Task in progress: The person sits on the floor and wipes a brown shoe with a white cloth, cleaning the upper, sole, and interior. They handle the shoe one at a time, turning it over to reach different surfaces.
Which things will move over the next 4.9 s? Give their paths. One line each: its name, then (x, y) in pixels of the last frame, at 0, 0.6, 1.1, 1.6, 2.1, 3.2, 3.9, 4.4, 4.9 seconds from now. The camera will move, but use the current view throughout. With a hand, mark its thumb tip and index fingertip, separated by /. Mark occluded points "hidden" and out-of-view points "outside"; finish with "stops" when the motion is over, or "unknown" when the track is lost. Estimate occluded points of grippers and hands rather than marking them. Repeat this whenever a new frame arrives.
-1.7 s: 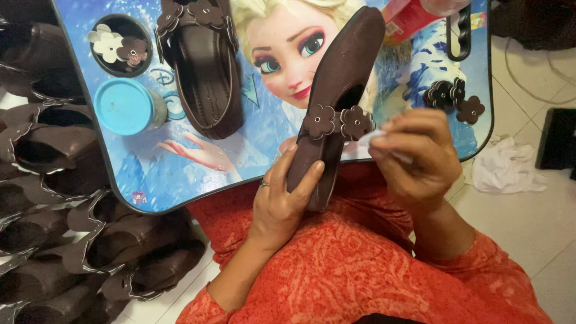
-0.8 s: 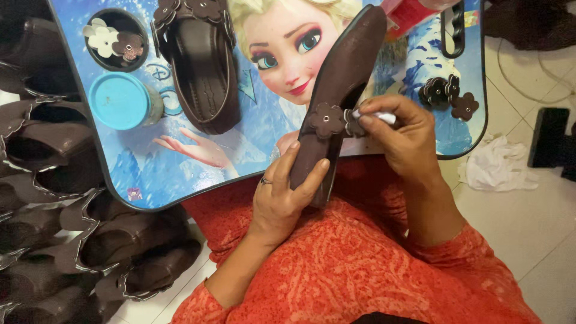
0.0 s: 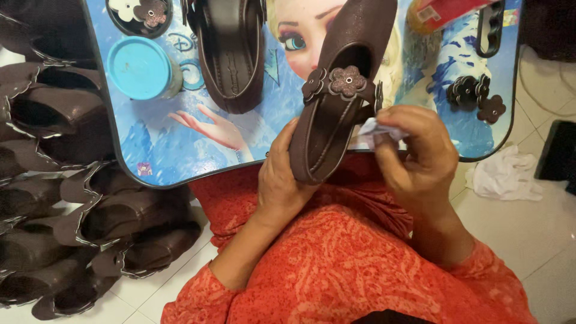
brown shoe with flower strap: (345, 83) (359, 89) (366, 95) (348, 75) (345, 68) (342, 69) (331, 66) (330, 72) (299, 104)
small white cloth: (378, 131) hidden hidden hidden (300, 125) (342, 147) (377, 138) (341, 137) (384, 94)
left hand: (324, 168)/(292, 122) (316, 160)/(319, 133) (321, 163)/(336, 138) (315, 173)/(298, 116) (304, 162)/(284, 101) (324, 170)/(273, 90) (252, 117)/(281, 106) (255, 120)/(284, 127) (214, 145)/(182, 119)
right hand: (379, 136)/(390, 123) (327, 174)/(333, 123) (363, 140)/(348, 123) (321, 125)/(328, 99) (306, 151)/(296, 152) (332, 156)/(347, 143) (365, 133)/(367, 125) (335, 131)/(329, 119) (385, 85)/(378, 79)

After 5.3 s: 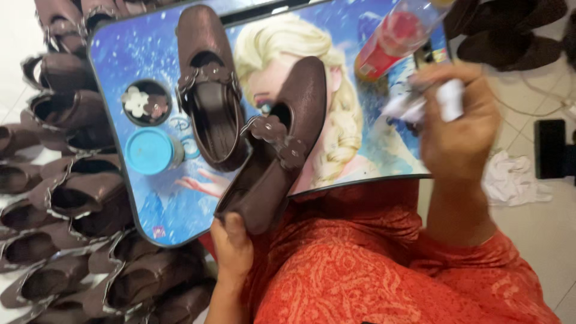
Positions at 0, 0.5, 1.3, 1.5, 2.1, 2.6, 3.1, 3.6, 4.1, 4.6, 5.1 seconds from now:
brown shoe with flower strap: (275, 142) (287, 143) (304, 158) (316, 173) (315, 167) (286, 194) (287, 193) (286, 196) (293, 190) (285, 187) (281, 187)
small white cloth: (430, 101) outside (497, 72) (489, 78) (498, 32) (368, 171) (385, 173) (379, 179) (332, 183) (309, 172) (265, 178)
plastic bottle with red label and yellow cap: (398, 38) (403, 27) (513, 53) (502, 62) (409, 43) (383, 54) stops
left hand: (231, 216)/(236, 184) (266, 210)/(243, 173) (278, 221)/(227, 175) (287, 226)/(258, 202) (288, 218)/(255, 181) (249, 214)/(241, 207) (244, 206)/(239, 203) (243, 209)/(239, 205) (251, 207)/(252, 202) (236, 190)/(221, 183) (240, 187)/(218, 169)
right hand: (429, 88)/(432, 78) outside (519, 50)/(507, 45) (509, 60)/(496, 54) (462, 46)/(465, 29) (358, 159)/(351, 153) (381, 163)/(370, 152) (376, 173)/(372, 167) (328, 179)/(314, 171) (307, 173)/(288, 168) (270, 179)/(250, 171)

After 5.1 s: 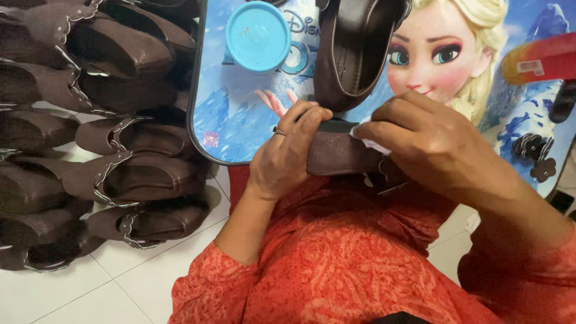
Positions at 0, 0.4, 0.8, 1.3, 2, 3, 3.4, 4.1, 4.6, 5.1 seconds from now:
brown shoe with flower strap: (371, 157) (370, 154) (380, 156) (363, 149) (394, 150) (369, 145) (394, 153) (527, 154) (538, 153) (540, 150)
small white cloth: (371, 141) (373, 139) (437, 152) (412, 169) (476, 169) outside outside outside outside outside
plastic bottle with red label and yellow cap: (545, 59) (545, 59) (545, 59) (545, 59) (545, 59) outside (562, 81) outside stops
left hand: (309, 133)/(318, 105) (310, 132)/(319, 107) (313, 142)/(330, 121) (306, 146)/(311, 119) (432, 170)/(470, 118) (423, 156)/(455, 115) (444, 162)/(480, 126) (511, 157)/(569, 124) (516, 161)/outside (531, 160)/outside
right hand: (374, 144)/(357, 126) (388, 139)/(366, 123) (442, 170)/(438, 157) (418, 175)/(417, 162) (472, 163)/(479, 146) outside outside outside (535, 180)/outside outside

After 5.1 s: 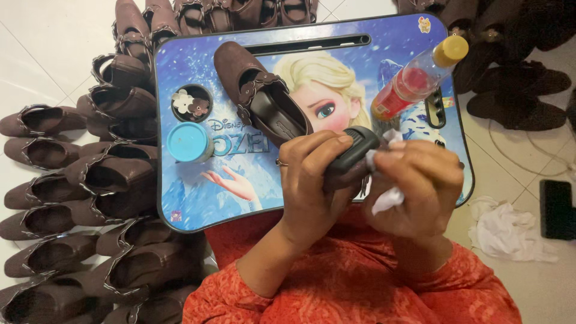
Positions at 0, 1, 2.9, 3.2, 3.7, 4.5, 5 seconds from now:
brown shoe with flower strap: (347, 158) (331, 212) (339, 148) (336, 147) (332, 156) (332, 152) (333, 151)
small white cloth: (385, 176) (357, 149) (377, 222) (385, 207) (359, 241) (346, 226) (385, 204)
left hand: (365, 166)/(344, 139) (293, 152)/(340, 151) (323, 111)/(321, 113) (333, 208)/(329, 189) (345, 205)/(339, 196) (340, 201)/(336, 196) (344, 231)/(336, 198)
right hand: (372, 158)/(379, 156) (341, 144)/(336, 135) (373, 214)/(371, 206) (380, 201)/(382, 194) (352, 234)/(350, 226) (345, 215)/(344, 214) (377, 192)/(381, 186)

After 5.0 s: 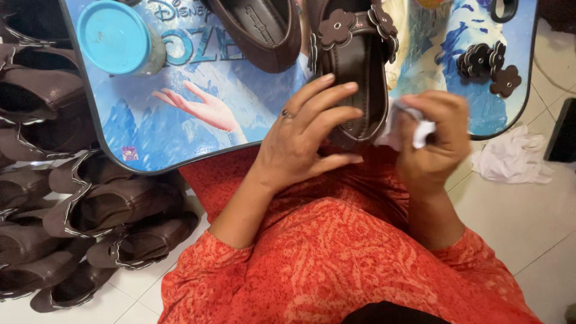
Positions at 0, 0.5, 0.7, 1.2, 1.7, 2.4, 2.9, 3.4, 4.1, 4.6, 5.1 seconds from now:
brown shoe with flower strap: (353, 43) (353, 44) (354, 44) (352, 38) (349, 36) outside outside stops
brown shoe with flower strap: (252, 25) (252, 25) (252, 25) (252, 25) (252, 25) (252, 25) outside outside (259, 86) (272, 80) (266, 80)
small white cloth: (407, 126) (396, 124) (397, 124) (403, 77) (404, 137) (446, 94) outside outside hidden hidden hidden
plastic bottle with red label and yellow cap: (430, 4) (430, 4) (430, 4) (430, 4) (430, 4) (430, 4) outside outside (516, 65) (487, 22) outside
left hand: (351, 161)/(345, 118) (346, 150)/(335, 143) (337, 160)/(325, 154) (374, 155)/(303, 83) (364, 152)/(325, 86) (376, 35)/outside (293, 73)/(247, 21) (295, 80)/(265, 55) (271, 194)/(234, 164) (218, 167)/(267, 156) (223, 145)/(280, 134)
right hand: (399, 110)/(406, 101) (377, 128)/(390, 105) (378, 129)/(392, 102) (388, 68)/(387, 59) (397, 127)/(398, 120) (432, 87)/(437, 72) outside outside (474, 42)/(472, 18) unknown

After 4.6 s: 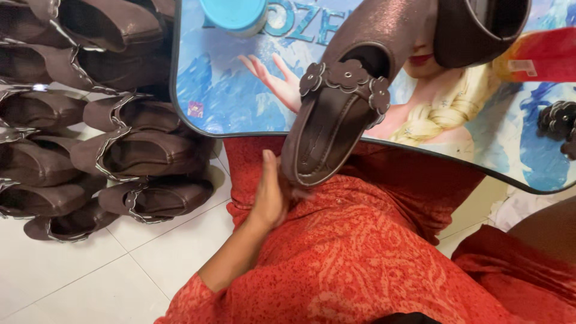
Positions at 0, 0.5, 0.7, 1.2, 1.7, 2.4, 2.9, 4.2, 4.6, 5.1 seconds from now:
brown shoe with flower strap: (349, 83) (355, 83) (355, 85) (366, 97) (375, 101) (378, 112) (374, 114) (366, 118) (356, 118) (339, 97)
small white cloth: hidden hidden (441, 151) (369, 161) (353, 143) (408, 155) (450, 163) (411, 93) (407, 87) (369, 106)
plastic bottle with red label and yellow cap: outside (569, 53) stops
left hand: (262, 152)/(307, 153) (275, 132)/(333, 137) (279, 133)/(331, 136) (289, 143)/(321, 135) (307, 160)/(327, 168) (337, 180)/(341, 153) (325, 179)/(329, 153) (330, 185)/(328, 148) (294, 170)/(315, 163) (269, 145)/(313, 140)

